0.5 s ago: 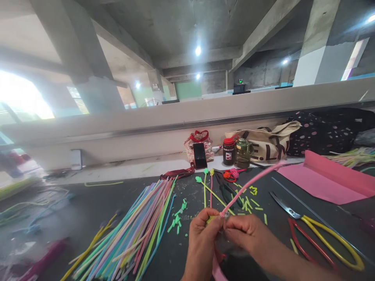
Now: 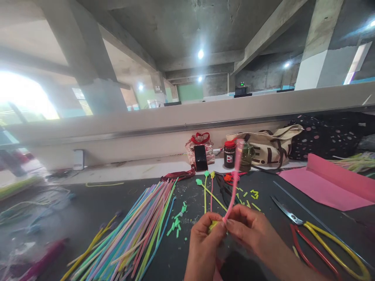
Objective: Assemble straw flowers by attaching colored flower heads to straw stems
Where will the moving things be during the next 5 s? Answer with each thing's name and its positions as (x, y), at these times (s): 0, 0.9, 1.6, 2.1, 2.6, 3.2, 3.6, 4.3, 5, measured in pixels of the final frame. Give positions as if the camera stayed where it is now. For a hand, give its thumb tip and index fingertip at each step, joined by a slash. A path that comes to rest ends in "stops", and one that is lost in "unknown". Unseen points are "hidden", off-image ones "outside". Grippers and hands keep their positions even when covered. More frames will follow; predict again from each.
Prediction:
pink stem with yellow flower head: (232, 201) (235, 200) (226, 202) (229, 208) (237, 236) (244, 219) (237, 206) (246, 264) (239, 208)
left hand: (225, 222)/(223, 227) (229, 229)/(232, 231) (228, 224)/(225, 220) (225, 228)/(225, 234) (229, 245)/(235, 252) (228, 236)/(232, 241) (220, 224)/(226, 228) (237, 257)/(238, 262) (227, 231)/(228, 230)
right hand: (226, 221)/(228, 228) (230, 221)/(231, 230) (225, 223)/(227, 229) (238, 235)/(237, 242) (243, 238)/(247, 248) (234, 230)/(235, 231) (235, 234)/(230, 237) (247, 260)/(248, 266) (227, 237)/(227, 250)

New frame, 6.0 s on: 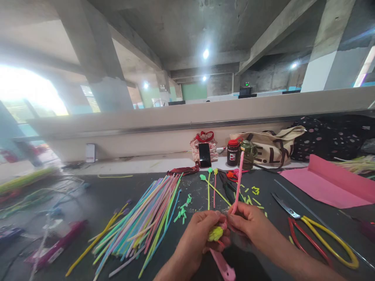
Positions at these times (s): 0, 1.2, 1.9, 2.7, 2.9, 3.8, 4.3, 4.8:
pink stem with yellow flower head: (236, 203) (217, 240) (222, 200) (227, 210) (221, 195) (229, 220) (216, 195) (223, 198)
left hand: (222, 214)/(227, 225) (208, 244)/(214, 247) (209, 221)/(212, 221) (213, 216)/(212, 218) (211, 207)/(210, 210) (214, 223)/(218, 223) (208, 204)/(209, 207) (208, 211)/(212, 211)
right hand: (226, 216)/(230, 224) (219, 233)/(218, 238) (218, 222)/(218, 229) (215, 215)/(218, 227) (214, 211)/(218, 225) (220, 215)/(223, 218) (214, 211)/(213, 223) (226, 219)/(220, 220)

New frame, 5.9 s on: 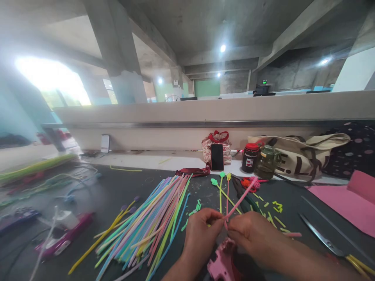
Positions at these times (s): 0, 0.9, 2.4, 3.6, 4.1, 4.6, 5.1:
pink stem with yellow flower head: (233, 209) (232, 210) (242, 220) (259, 221) (266, 237) (243, 206) (236, 219)
left hand: (220, 221)/(224, 221) (227, 219)/(227, 222) (228, 227)/(231, 227) (235, 226)/(239, 231) (241, 233)/(240, 236) (230, 214)/(234, 213) (230, 220)/(233, 223)
right hand: (232, 232)/(240, 248) (230, 228)/(233, 246) (245, 240)/(249, 255) (249, 240)/(247, 253) (244, 226)/(252, 239) (239, 223)/(249, 241) (252, 214)/(250, 217)

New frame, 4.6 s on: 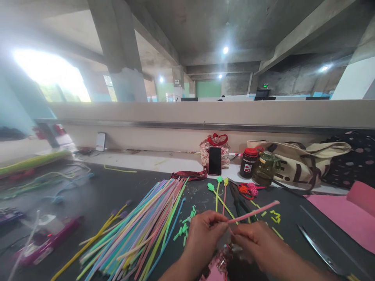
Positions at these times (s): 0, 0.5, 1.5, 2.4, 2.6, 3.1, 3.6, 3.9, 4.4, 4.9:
pink stem with yellow flower head: (240, 218) (231, 231) (246, 249) (245, 250) (255, 250) (252, 258) (232, 228) (255, 253) (229, 232) (230, 235)
left hand: (225, 226)/(229, 225) (226, 232)/(229, 236) (229, 247)/(238, 250) (226, 247)/(233, 249) (230, 245)/(231, 247) (230, 253)/(235, 256) (222, 230)/(225, 232) (232, 255)/(232, 253) (221, 234)/(223, 236) (223, 241)/(229, 244)
right hand: (235, 236)/(245, 257) (249, 226)/(246, 230) (242, 223)/(246, 235) (241, 227)/(249, 242) (237, 230)/(241, 243) (242, 230)/(248, 245) (237, 243)/(243, 259) (243, 239)/(248, 252) (236, 236)/(241, 254) (235, 223)/(241, 238)

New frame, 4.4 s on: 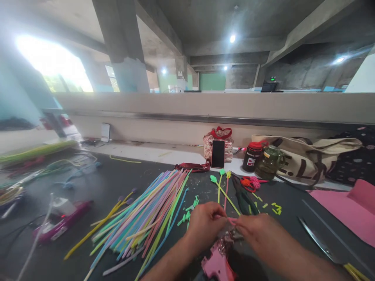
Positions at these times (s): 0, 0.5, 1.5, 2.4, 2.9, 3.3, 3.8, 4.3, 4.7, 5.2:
pink stem with yellow flower head: (231, 221) (233, 223) (230, 232) (237, 225) (243, 210) (235, 225) (240, 207) (232, 223) (238, 206) (242, 222)
left hand: (223, 222)/(226, 224) (225, 228)/(231, 231) (230, 244)/(229, 253) (231, 232)/(234, 240) (227, 216)/(228, 224) (228, 225)/(233, 233) (232, 217)/(229, 223) (225, 228)/(229, 238) (234, 218)/(232, 225) (233, 231)/(243, 237)
right hand: (238, 224)/(242, 241) (237, 213)/(243, 227) (235, 215)/(240, 228) (243, 221)/(251, 236) (236, 227)/(237, 239) (243, 219)/(244, 228) (234, 213)/(233, 223) (243, 220)/(241, 224) (237, 223)/(239, 237) (249, 217)/(248, 226)

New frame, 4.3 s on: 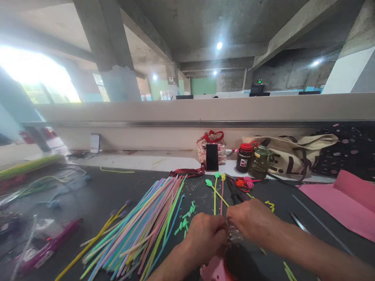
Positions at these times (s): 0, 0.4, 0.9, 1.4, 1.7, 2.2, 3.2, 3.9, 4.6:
pink stem with yellow flower head: (227, 225) (232, 207) (237, 223) (228, 205) (226, 217) (220, 204) (224, 214) (219, 221) (218, 209)
left hand: (220, 231)/(225, 241) (228, 220)/(226, 227) (228, 233)/(238, 237) (222, 208)/(222, 215) (220, 225)/(226, 232) (218, 211)/(217, 219) (215, 216)/(219, 220) (216, 229)/(224, 234) (217, 212)/(215, 219)
right hand: (237, 221)/(236, 225) (232, 225)/(235, 238) (243, 217)/(242, 226) (231, 217)/(230, 226) (234, 212)/(234, 219) (220, 218)/(223, 230) (221, 213)/(226, 226) (229, 218)/(230, 224) (226, 216)/(227, 225)

